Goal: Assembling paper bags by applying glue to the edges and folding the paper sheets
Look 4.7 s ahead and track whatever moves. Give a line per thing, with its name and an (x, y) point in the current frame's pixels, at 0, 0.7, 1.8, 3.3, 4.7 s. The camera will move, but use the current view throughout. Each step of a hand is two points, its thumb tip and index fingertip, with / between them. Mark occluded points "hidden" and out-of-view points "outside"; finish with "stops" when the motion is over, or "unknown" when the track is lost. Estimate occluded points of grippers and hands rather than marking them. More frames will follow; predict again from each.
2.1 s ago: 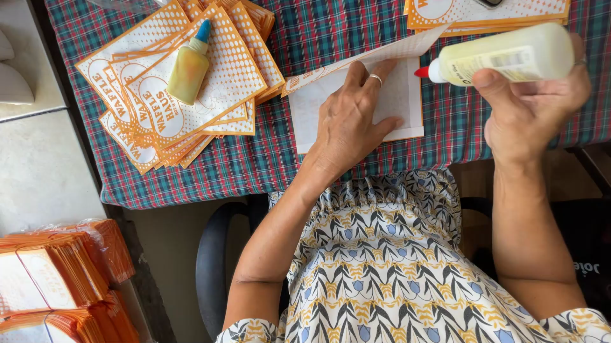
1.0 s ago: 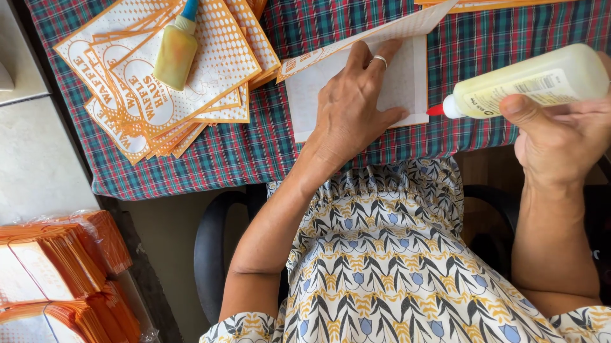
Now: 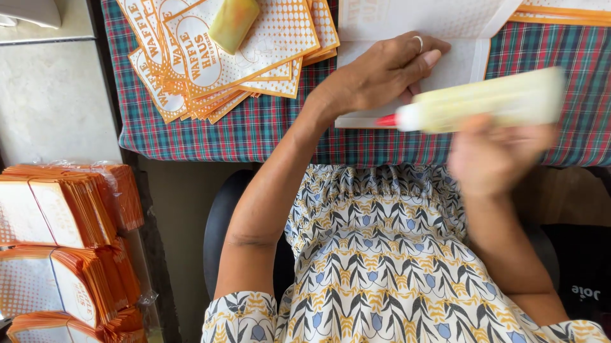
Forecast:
large white glue bottle with red tip: (480, 103) outside stops
orange and white Waffle Haus paper bag: (415, 67) (419, 75) (418, 76) (408, 103) (260, 21)
left hand: (435, 58)/(447, 56) (377, 140)/(390, 132) (366, 125)/(381, 112) (357, 75)/(343, 60) (417, 47)/(420, 17)
right hand: (473, 121)/(518, 89) (512, 92)/(514, 96) (453, 120)/(459, 112) (387, 177)/(402, 108) (379, 124)/(420, 65)

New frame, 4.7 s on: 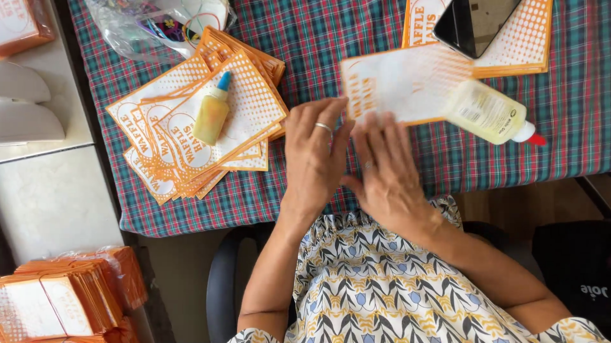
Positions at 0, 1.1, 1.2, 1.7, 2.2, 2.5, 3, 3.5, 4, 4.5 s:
orange and white Waffle Haus paper bag: (409, 86) (376, 113) (373, 113) (372, 118) (370, 118) (379, 122) (388, 115) stops
left hand: (348, 119)/(344, 99) (379, 143)/(368, 138) (376, 138)/(367, 135) (408, 137)/(417, 118) (396, 118)/(387, 117) (350, 132)/(354, 121) (343, 154)/(337, 153) (351, 163)/(334, 159) (352, 166)/(342, 153) (354, 174)/(334, 162)
right hand: (335, 178)/(357, 128) (484, 134)/(455, 144) (465, 127)/(439, 138) (456, 128)/(421, 98) (442, 135)/(438, 138) (376, 191)/(377, 158) (355, 200)/(352, 170) (357, 197)/(354, 172) (358, 196)/(355, 174) (361, 198)/(358, 170)

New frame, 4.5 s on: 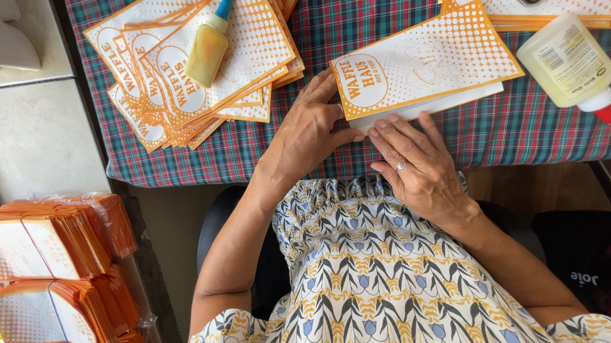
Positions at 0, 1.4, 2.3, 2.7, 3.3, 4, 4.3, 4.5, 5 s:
orange and white Waffle Haus paper bag: (424, 65) (420, 66) (426, 67) (423, 70) (418, 76) (413, 75) (415, 77) stops
left hand: (366, 136)/(345, 121) (362, 118)/(398, 120) (367, 121)/(368, 95) (369, 126)/(365, 89) (365, 134)/(352, 71) (372, 129)/(352, 56) (370, 130)/(354, 65) (369, 135)/(352, 72) (369, 134)/(349, 78)
right hand: (372, 164)/(372, 131) (508, 121)/(514, 75) (355, 190)/(354, 134) (400, 163)/(417, 112) (399, 154)/(401, 118) (390, 158)/(382, 129) (390, 158)/(383, 129) (408, 152)/(402, 118) (472, 138)/(494, 89)

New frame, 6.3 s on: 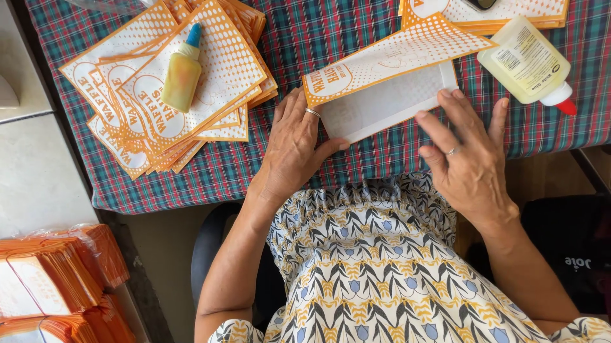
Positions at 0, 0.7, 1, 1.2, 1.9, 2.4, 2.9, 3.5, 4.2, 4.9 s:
large white glue bottle with red tip: (526, 62) (526, 62) (526, 62) (526, 62) (526, 62) (527, 65) (533, 15) outside (577, 30) (559, 89)
left hand: (349, 142)/(324, 90) (342, 134)/(374, 133) (347, 136)/(374, 132) (348, 136)/(373, 130) (373, 105)/(369, 112) (399, 91)/(389, 65) (429, 91)/(400, 38) (428, 95)/(397, 39) stops
right hand: (423, 151)/(418, 115) (432, 159)/(426, 97) (471, 130)/(470, 89) (427, 157)/(429, 118) (341, 205)/(356, 137) (505, 91)/(577, 16) (521, 31)/outside (506, 6)/outside (572, 45)/outside (545, 116)/(582, 105)

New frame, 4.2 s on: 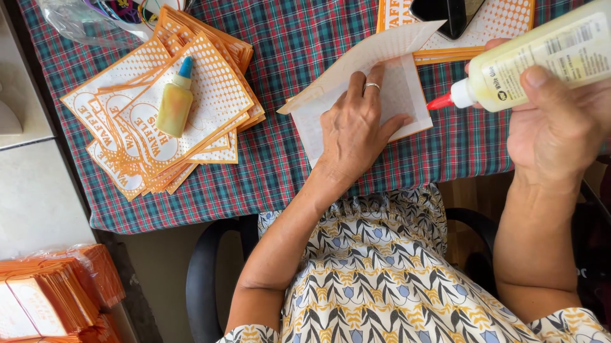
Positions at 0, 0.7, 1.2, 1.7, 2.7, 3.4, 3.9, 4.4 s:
large white glue bottle with red tip: (539, 59) (530, 109) (490, 52) (488, 62) (516, 107) (427, 148) (397, 145) (527, 79)
orange and white Waffle Haus paper bag: (361, 103) (358, 99) (356, 100) (356, 101) (356, 102) (354, 106) (342, 106) (356, 116)
left hand: (410, 117)/(376, 69) (411, 120)/(377, 70) (409, 121)/(378, 72) (408, 122)/(378, 72) (406, 119)/(376, 72) (381, 105)/(383, 84) (369, 99)/(361, 113) (362, 199)/(357, 197)
right hand: (534, 73)/(561, 25) (520, 135)/(553, 125) (474, 60)/(527, 39) (472, 70)/(529, 53) (498, 115)/(542, 91) (426, 146)/(483, 137) (414, 139)/(459, 109) (531, 66)/(548, 57)

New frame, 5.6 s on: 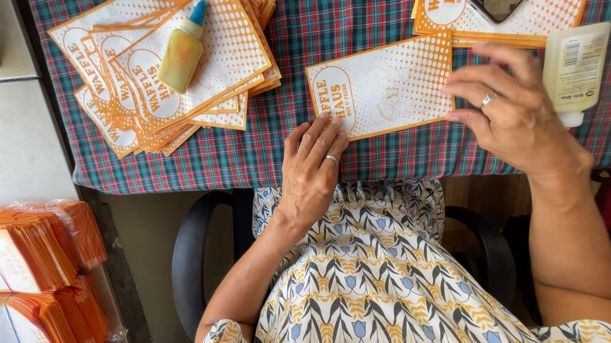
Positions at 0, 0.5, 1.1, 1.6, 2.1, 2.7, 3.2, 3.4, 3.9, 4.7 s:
small yellow glue bottle with blue cap: (182, 53) (182, 53) (182, 53) (182, 53) (168, 45) (179, 55) (177, 65) stops
orange and white Waffle Haus paper bag: (380, 86) (377, 91) (380, 90) (368, 147) (333, 125) (194, 71) stops
orange and white Waffle Haus paper bag: hidden hidden hidden outside outside outside (415, 53) (375, 76) (374, 73) (389, 80)
orange and white Waffle Haus paper bag: hidden hidden hidden hidden hidden hidden (434, 41) (440, 29) stops
left hand: (334, 146)/(346, 132) (403, 96)/(410, 66) (316, 110)/(296, 76) (385, 173)/(356, 119) (183, 57)/(124, 25) (191, 72)/(152, 41) (357, 79)/(352, 57) (370, 107)/(373, 85) (373, 119)/(373, 111) (399, 109)/(378, 103)
right hand: (445, 113)/(445, 84) (450, 118)/(441, 44) (449, 119)/(445, 39) (398, 187)/(379, 113) (371, 117)/(341, 108) (283, 84)/outside (320, 155)/(338, 102) (365, 157)/(355, 139) (521, 95)/(531, 84) (479, 106)/(451, 103)

